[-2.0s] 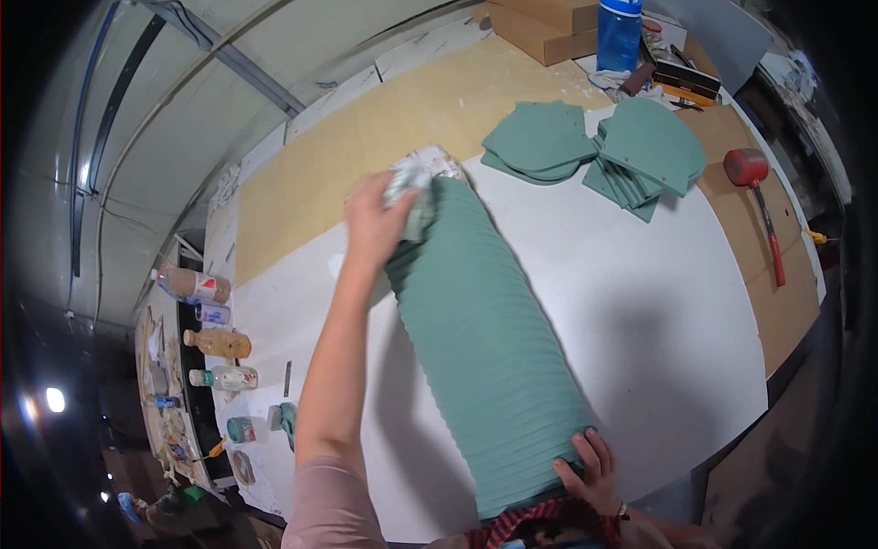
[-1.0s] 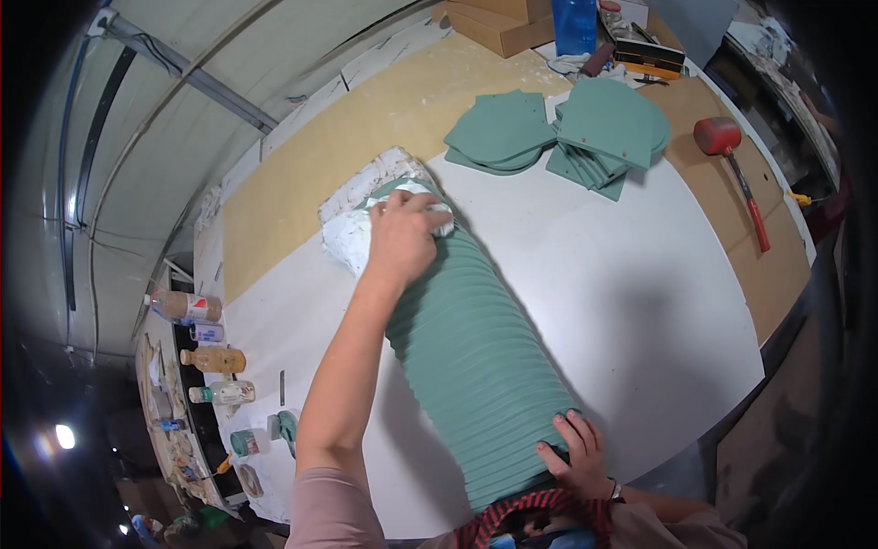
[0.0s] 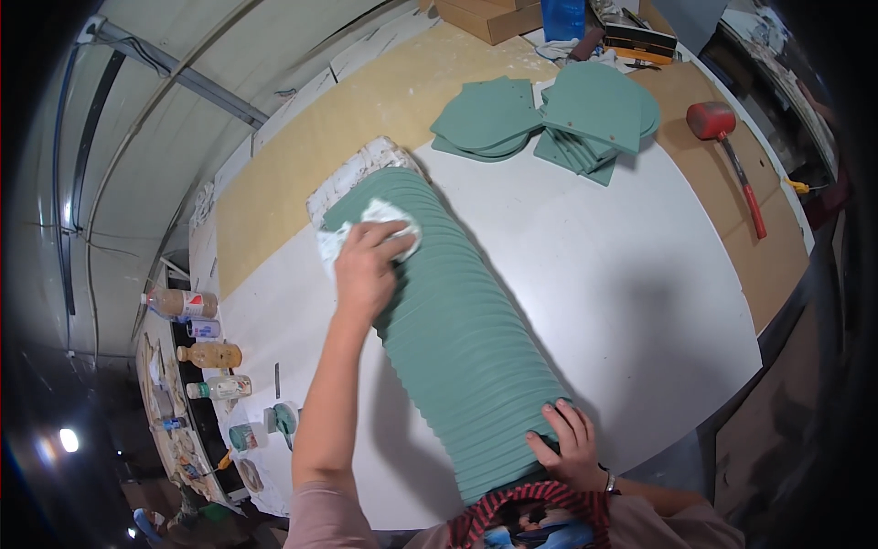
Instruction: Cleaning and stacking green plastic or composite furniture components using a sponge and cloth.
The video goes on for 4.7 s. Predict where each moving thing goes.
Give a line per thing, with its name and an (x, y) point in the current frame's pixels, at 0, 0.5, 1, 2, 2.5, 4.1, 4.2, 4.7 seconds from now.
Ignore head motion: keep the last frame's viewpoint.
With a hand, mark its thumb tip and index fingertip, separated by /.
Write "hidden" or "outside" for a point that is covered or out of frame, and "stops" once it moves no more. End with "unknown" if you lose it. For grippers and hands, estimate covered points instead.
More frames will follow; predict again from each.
white stained cloth: (368, 235) (319, 297) (323, 296) (356, 319) (420, 273) (334, 352) (337, 362) (419, 318)
left hand: (380, 259)/(408, 243) (296, 280)/(296, 258) (299, 308)/(294, 275) (353, 325)/(327, 289) (414, 273)/(395, 219) (357, 383)/(370, 367) (351, 384)/(362, 367) (443, 373)/(477, 340)
right hand: (540, 446)/(530, 436) (525, 469)/(533, 431) (531, 464)/(531, 433) (514, 485)/(535, 430) (524, 474)/(535, 433) (511, 492)/(533, 425) stops

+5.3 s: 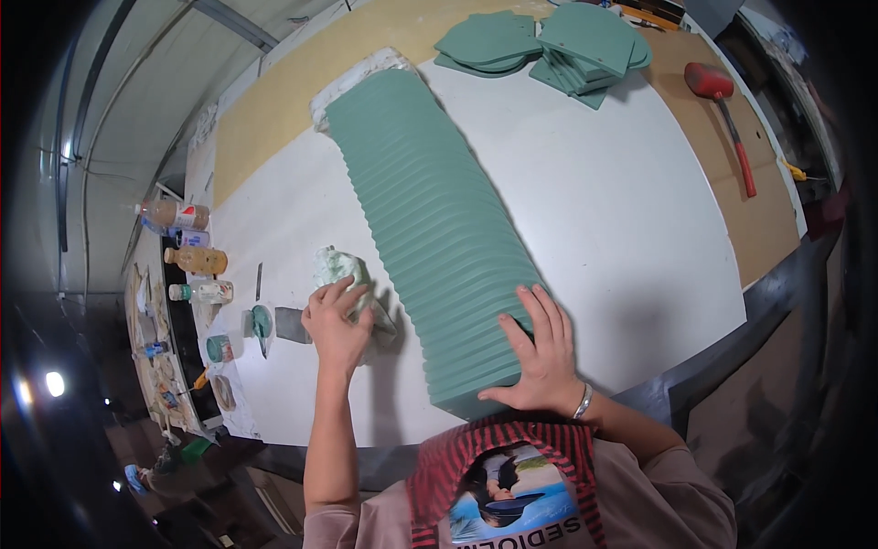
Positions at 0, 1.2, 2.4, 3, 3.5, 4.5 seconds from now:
white stained cloth: (348, 285) (361, 304) stops
small grey sponge: (248, 323) (248, 323) (247, 328) (389, 210) (435, 200) (397, 222)
left hand: (360, 309)/(362, 290) (451, 205)/(447, 194) (247, 335)/(244, 332) (377, 228)/(377, 199) (418, 218)/(428, 191) (386, 234)/(398, 208)
right hand: (484, 389)/(501, 317) (487, 391)/(506, 320) (497, 388)/(519, 313) (480, 395)/(507, 324) (481, 397)/(499, 328) (483, 395)/(498, 329)

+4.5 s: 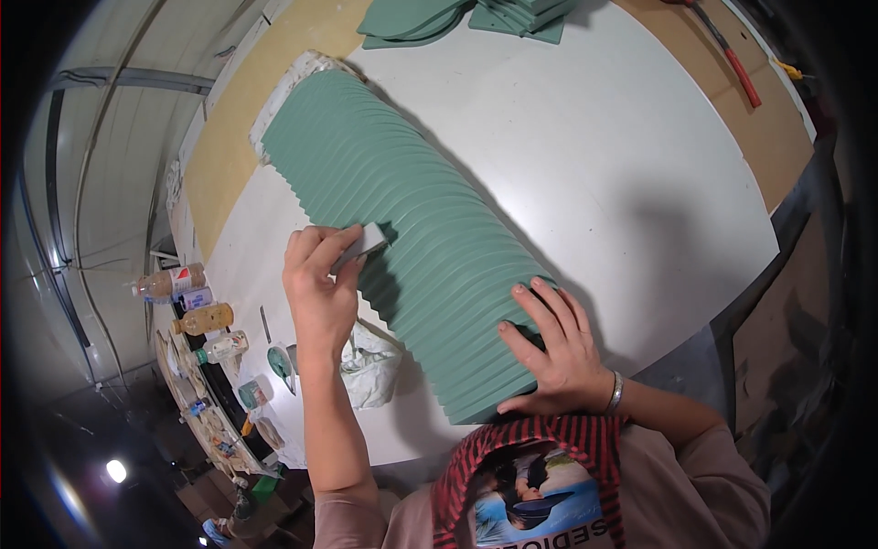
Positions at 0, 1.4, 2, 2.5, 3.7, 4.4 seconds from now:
small grey sponge: (364, 243) (396, 321) (421, 326) (383, 351) (392, 283) (375, 287)
left hand: (357, 259)/(359, 228) (387, 341)/(382, 316) (411, 343)/(406, 322) (380, 365)/(372, 345) (390, 303)/(378, 279) (368, 310)/(356, 286)

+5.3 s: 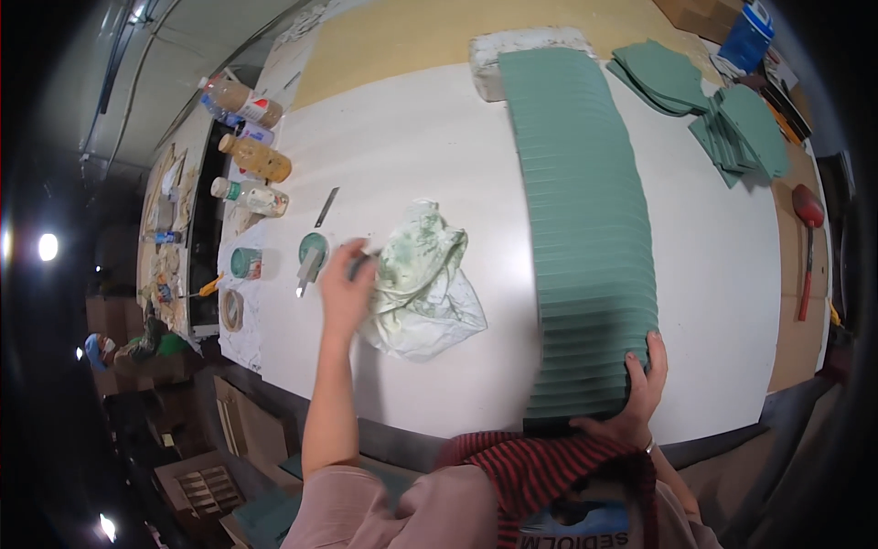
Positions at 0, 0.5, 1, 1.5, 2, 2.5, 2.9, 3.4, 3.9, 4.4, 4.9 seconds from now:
white stained cloth: (418, 283) (500, 239) (501, 228) (565, 214) (594, 255) (567, 278) (540, 319) (541, 347) (465, 338) (496, 328) (416, 325)
left hand: (374, 274)/(360, 245) (473, 225)/(495, 181) (502, 230)/(513, 216) (584, 229)/(598, 210) (593, 282)/(618, 266) (556, 327)/(590, 305) (536, 367)/(570, 342) (518, 399)/(554, 387) (465, 367)/(476, 357) (509, 355)/(507, 350) (473, 338)/(479, 331)
right hand: (571, 416)/(629, 355) (565, 415)/(615, 355) (561, 414)/(609, 352) (558, 411)/(609, 350) (558, 409)/(609, 349) (559, 405)/(610, 345) (555, 403)/(609, 341) (563, 396)/(617, 337) (572, 392)/(627, 332) (579, 392)/(633, 332) (580, 393)/(635, 330)

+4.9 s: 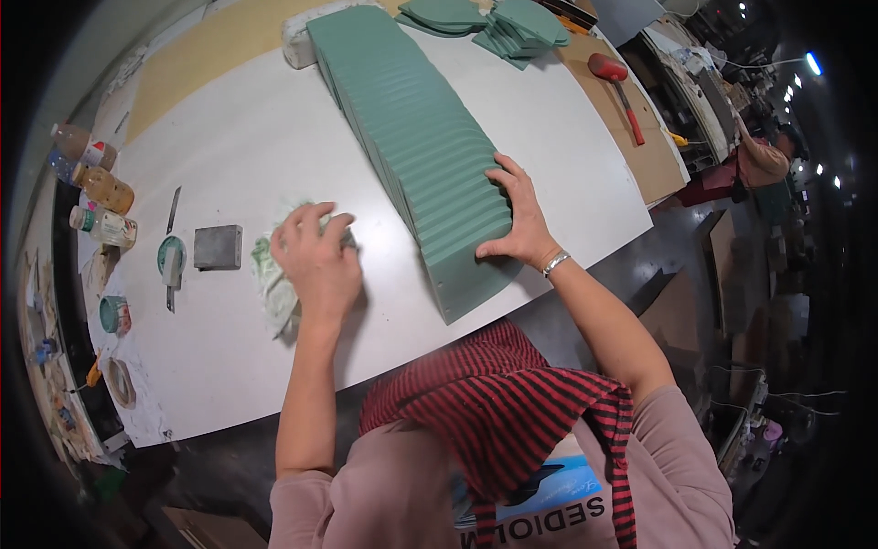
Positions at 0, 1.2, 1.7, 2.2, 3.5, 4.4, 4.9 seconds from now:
white stained cloth: (291, 274) (276, 260) stops
long row of green panels: (413, 144) (413, 144) (400, 120) (394, 123) (434, 161) (449, 179) (450, 176)
bunch of green panels: hidden hidden hidden hidden (322, 130) (379, 87) (394, 90)
left hand: (347, 236)/(349, 223) (327, 128)/(329, 132) (304, 59)/(325, 60) (300, 64)/(324, 63) (253, 157)/(267, 150) (320, 101)/(344, 97) (338, 93)/(350, 96)
right hand: (473, 254)/(488, 174) (473, 267)/(485, 181) (472, 280)/(458, 228) (474, 264)/(454, 235) (469, 121)/(468, 70) (474, 86)/(452, 79) (443, 46)/(420, 51)

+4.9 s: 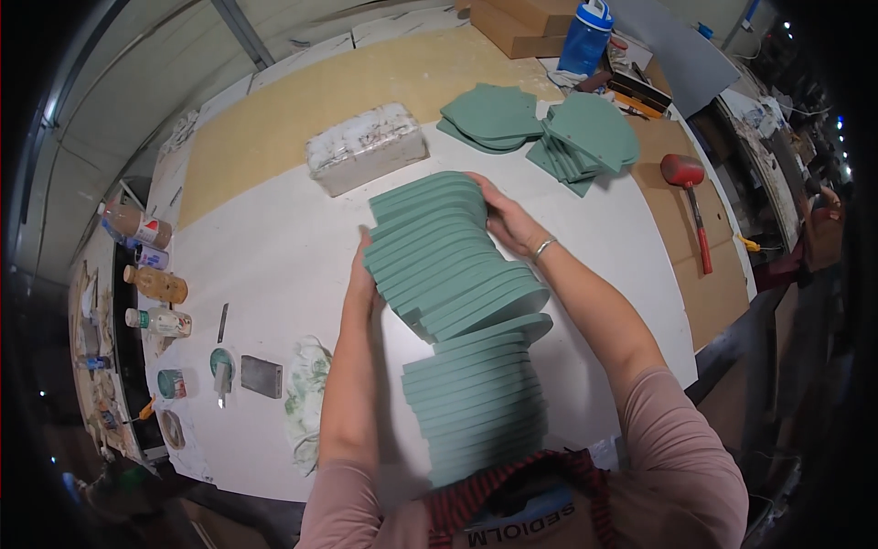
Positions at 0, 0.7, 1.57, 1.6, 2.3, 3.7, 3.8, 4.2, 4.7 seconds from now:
long row of green panels: (476, 371) (476, 371) (476, 371) (476, 371) (476, 371) (476, 371) (476, 371) (476, 371) (472, 350)
bunch of green panels: (432, 233) (416, 234) (393, 221) (393, 222) (376, 204) (404, 174) (407, 173) (391, 176) (387, 183)
left hand: (372, 235)/(389, 230) (423, 300)/(364, 238) (336, 214)/(355, 200) (338, 215)/(357, 202) (366, 131)/(365, 146) (381, 193)/(355, 170) (388, 182)/(354, 160) (363, 179)/(336, 171) (397, 287)/(410, 288)
right hand: (484, 185)/(464, 178) (444, 227)/(454, 184) (439, 247)/(442, 178) (441, 252)/(444, 180) (416, 228)/(413, 199) (436, 119)/(423, 131) (435, 121)/(414, 134) (417, 117)/(402, 128) (499, 226)/(481, 234)

